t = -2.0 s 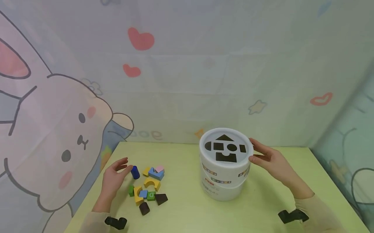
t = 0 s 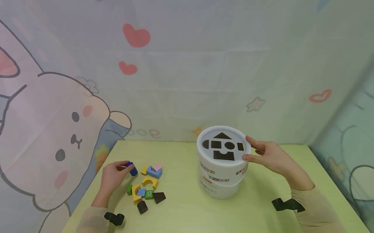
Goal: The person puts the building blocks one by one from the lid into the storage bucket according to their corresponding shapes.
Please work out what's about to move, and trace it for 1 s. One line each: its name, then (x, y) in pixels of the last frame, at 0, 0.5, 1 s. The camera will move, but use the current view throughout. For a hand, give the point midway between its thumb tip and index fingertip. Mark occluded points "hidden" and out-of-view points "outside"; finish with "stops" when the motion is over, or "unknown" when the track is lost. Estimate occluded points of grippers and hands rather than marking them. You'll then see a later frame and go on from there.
dark blue cylinder block: (132, 169) (152, 150) (191, 138)
left hand: (135, 160) (153, 143) (189, 132)

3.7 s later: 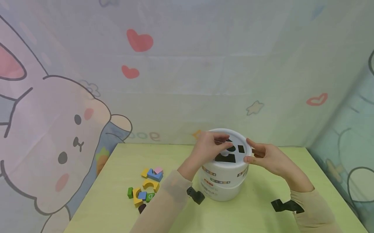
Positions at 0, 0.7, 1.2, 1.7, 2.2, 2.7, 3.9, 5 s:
small green block: (130, 192) (130, 192) (130, 192) (130, 192) (130, 192) (130, 192) (129, 192) (133, 177)
left hand: (227, 140) (208, 142) (185, 147) (161, 157) (140, 169) (133, 180) (133, 187) (136, 172)

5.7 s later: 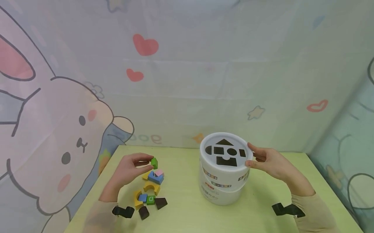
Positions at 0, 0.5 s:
small green block: (154, 163) (175, 151)
left hand: (154, 160) (174, 149)

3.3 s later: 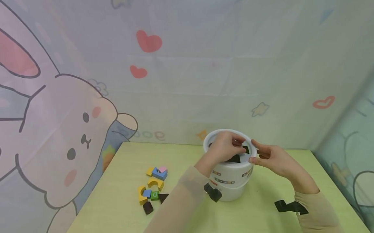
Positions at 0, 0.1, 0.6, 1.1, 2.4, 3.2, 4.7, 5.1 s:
left hand: (241, 144) (241, 144) (241, 144) (231, 139) (153, 163) (146, 174) (155, 175) (157, 178)

